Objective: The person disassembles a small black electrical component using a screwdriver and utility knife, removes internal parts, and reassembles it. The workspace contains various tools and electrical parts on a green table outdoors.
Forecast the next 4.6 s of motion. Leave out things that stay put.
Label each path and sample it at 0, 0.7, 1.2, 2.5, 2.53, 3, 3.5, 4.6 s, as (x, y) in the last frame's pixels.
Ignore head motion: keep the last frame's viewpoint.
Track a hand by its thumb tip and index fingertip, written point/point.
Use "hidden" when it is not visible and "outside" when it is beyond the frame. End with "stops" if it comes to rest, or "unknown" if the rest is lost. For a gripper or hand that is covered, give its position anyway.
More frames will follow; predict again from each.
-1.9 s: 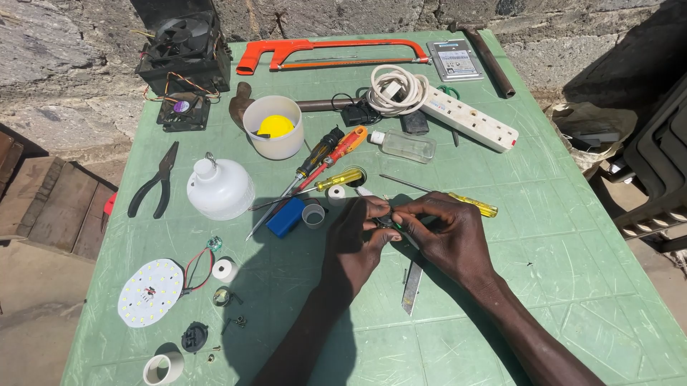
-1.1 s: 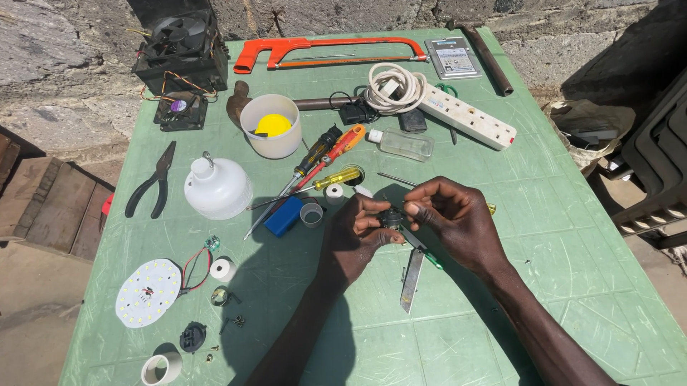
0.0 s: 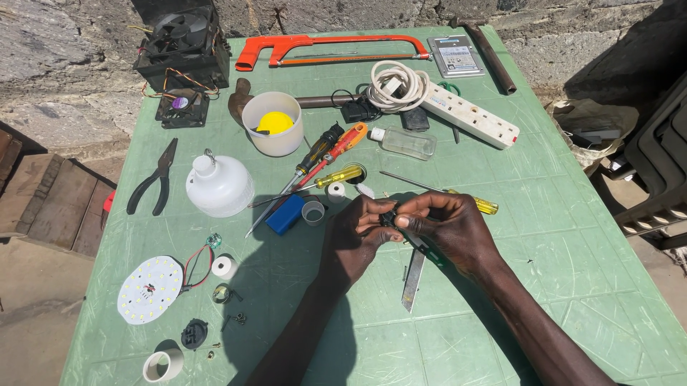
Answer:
small black electrical component: (388, 219) (392, 222) (397, 234) (389, 234) (388, 232) (386, 231) (391, 227) (387, 219)
left hand: (396, 228)/(389, 206) (398, 230)/(396, 208) (396, 225)/(400, 214) (388, 212)/(399, 222) (388, 211)/(399, 220) (385, 207)/(392, 214) (394, 234)/(395, 215) (391, 230)/(396, 209)
right hand: (391, 224)/(393, 210) (397, 229)/(400, 208) (403, 227)/(404, 217) (405, 223)/(394, 221) (404, 224)/(393, 220) (402, 234)/(392, 217) (405, 228)/(402, 224) (415, 216)/(415, 220)

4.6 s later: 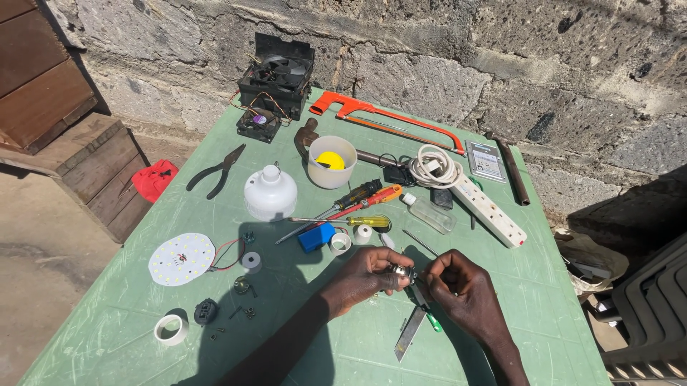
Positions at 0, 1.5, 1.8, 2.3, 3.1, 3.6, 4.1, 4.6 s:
small black electrical component: (405, 272) (381, 262) (382, 260) (382, 263) (392, 269) (398, 267) (399, 252) (389, 254)
left hand: (407, 282)/(414, 266) (390, 271)/(384, 250) (390, 271)/(383, 249) (392, 273)/(387, 252) (399, 277)/(399, 259) (403, 276)/(404, 259) (403, 254)/(411, 238) (393, 259)/(394, 242)
right hand: (430, 277)/(429, 281) (396, 258)/(392, 253) (398, 258)/(393, 253) (392, 264)/(391, 254) (401, 268)/(399, 261) (408, 265)/(409, 258) (411, 249)/(411, 247) (401, 249)/(401, 246)

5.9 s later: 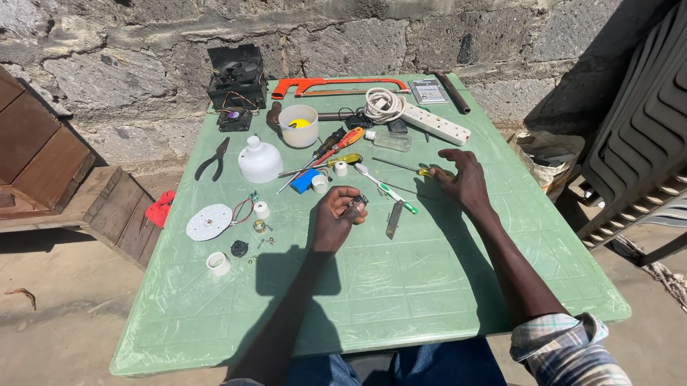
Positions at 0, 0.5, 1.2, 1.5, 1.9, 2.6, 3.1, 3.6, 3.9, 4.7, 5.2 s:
small black electrical component: (359, 202) (376, 219) (383, 221) (381, 221) (382, 221) (381, 225) (382, 223) (379, 223) (377, 223) (385, 214) (382, 215)
yellow-handled screwdriver: (419, 170) (465, 158) (438, 170) (433, 168) (433, 165) (386, 136) (404, 120) (403, 137) (404, 129) (413, 127) (415, 122)
left hand: (361, 203)/(356, 194) (379, 221)/(376, 210) (387, 227)/(388, 212) (387, 227)/(387, 211) (388, 226)/(389, 213) (388, 224)/(387, 214) (387, 223)/(387, 215) (383, 224)/(385, 215) (383, 224)/(381, 214) (389, 216)/(386, 205) (387, 219)/(385, 207)
right hand: (434, 172)/(440, 152) (481, 154)/(479, 154) (460, 181)/(457, 179) (453, 181)/(450, 178) (440, 182)/(447, 182) (406, 152)/(380, 138) (391, 153)/(391, 147) (392, 155)/(418, 154) (412, 150)/(392, 137) (404, 160)/(409, 144) (406, 153)/(405, 140)

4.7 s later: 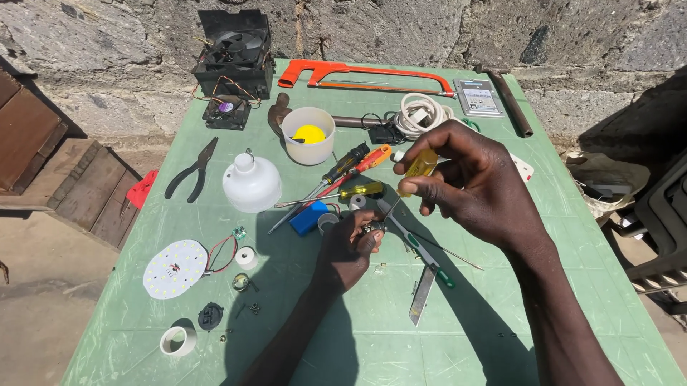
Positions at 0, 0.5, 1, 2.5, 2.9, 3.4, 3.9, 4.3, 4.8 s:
yellow-handled screwdriver: (407, 189) (407, 184) (416, 186) (427, 190) (425, 186) (432, 182) (430, 181) (434, 186) (435, 190)
left hand: (379, 231)/(379, 216) (377, 233)/(376, 218) (376, 233)/(382, 222) (372, 232)/(383, 224) (360, 266)/(383, 223) (374, 232)/(385, 224) (381, 233)/(390, 225) (381, 237)/(393, 227) (377, 238)/(387, 229)
right hand: (401, 186)/(411, 165) (405, 177)/(406, 159) (431, 177)/(398, 159) (427, 186)/(415, 174) (413, 160)/(430, 155) (421, 151)/(441, 146) (430, 160)/(445, 159) (437, 164)/(432, 153) (416, 175)/(427, 140)

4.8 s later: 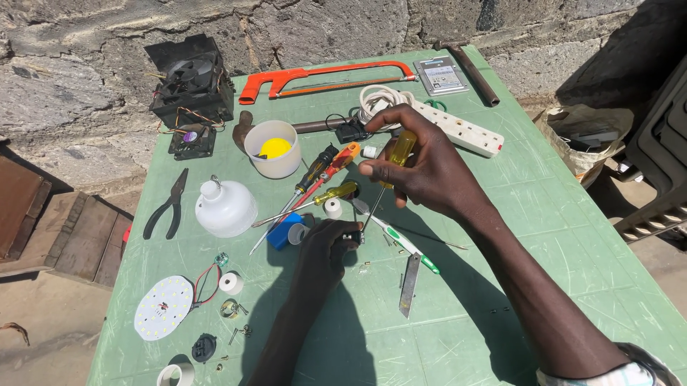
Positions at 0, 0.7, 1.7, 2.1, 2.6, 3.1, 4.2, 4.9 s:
yellow-handled screwdriver: (386, 181) (367, 195) (388, 199) (381, 198) (383, 203) (387, 198) (475, 152) (444, 141)
right hand: (364, 170)/(369, 133) (368, 195)/(350, 170) (368, 180)/(400, 183) (392, 184)/(372, 185) (355, 205)/(361, 193) (366, 167)/(409, 180) (466, 139)/(492, 140) (436, 134)/(452, 114)

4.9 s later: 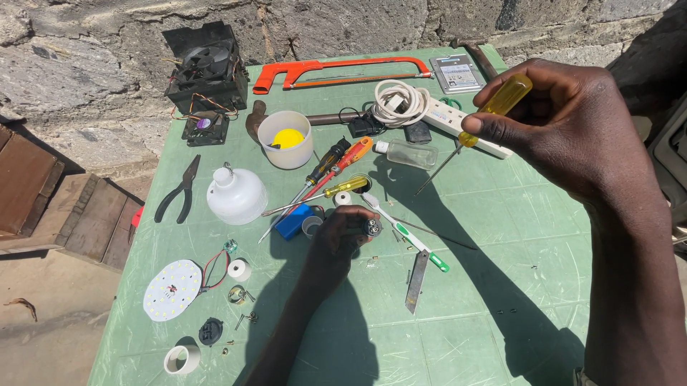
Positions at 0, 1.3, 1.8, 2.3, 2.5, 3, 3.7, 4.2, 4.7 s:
small black electrical component: (371, 227) (372, 224) (354, 219) (356, 219) (355, 220) (349, 217) (352, 219) (352, 219) (347, 216)
yellow-handled screwdriver: (470, 137) (425, 160) (397, 171) (393, 172) (392, 173) (404, 173) (400, 192) (416, 197) (414, 203)
left hand: (361, 239)/(372, 219) (369, 235)/(372, 216) (374, 230)/(350, 215) (371, 231)/(351, 214) (374, 229)/(350, 214) (367, 223)/(347, 212) (370, 226)/(343, 216) (373, 228)/(344, 212) (370, 223)/(339, 210)
right hand: (463, 129)/(481, 109) (425, 138)/(428, 140) (400, 163)/(404, 151) (397, 165)/(399, 153) (397, 166)/(399, 154) (434, 167)/(419, 156) (412, 181)/(430, 180) (428, 179)/(453, 192) (426, 219)/(435, 206)

